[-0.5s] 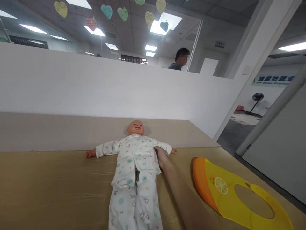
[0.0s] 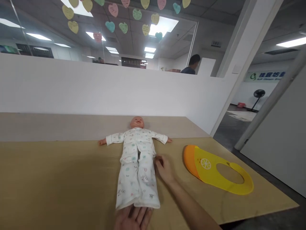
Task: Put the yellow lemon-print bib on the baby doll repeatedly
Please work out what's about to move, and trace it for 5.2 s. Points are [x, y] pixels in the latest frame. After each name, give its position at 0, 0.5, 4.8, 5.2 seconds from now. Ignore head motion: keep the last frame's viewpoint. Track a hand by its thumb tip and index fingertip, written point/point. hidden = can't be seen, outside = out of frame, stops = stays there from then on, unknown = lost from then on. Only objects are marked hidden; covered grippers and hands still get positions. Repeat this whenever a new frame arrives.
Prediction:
yellow lemon-print bib: [214, 168] [214, 168] [138, 133] [138, 139]
right hand: [158, 162]/[155, 157] [152, 209]/[149, 180] [153, 115]/[150, 111] [147, 117]/[147, 118]

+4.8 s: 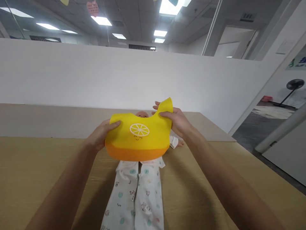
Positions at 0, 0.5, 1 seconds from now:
left hand: [123, 123]/[126, 122] [130, 121]/[130, 122] [133, 122]/[133, 123]
right hand: [160, 114]/[155, 109] [153, 114]/[152, 115] [150, 119]/[149, 121]

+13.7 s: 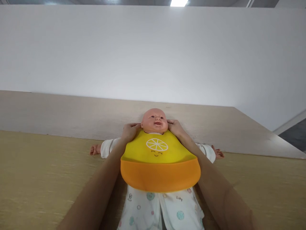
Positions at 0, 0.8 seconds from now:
right hand: [165, 126]/[159, 125] [170, 130]/[167, 131]

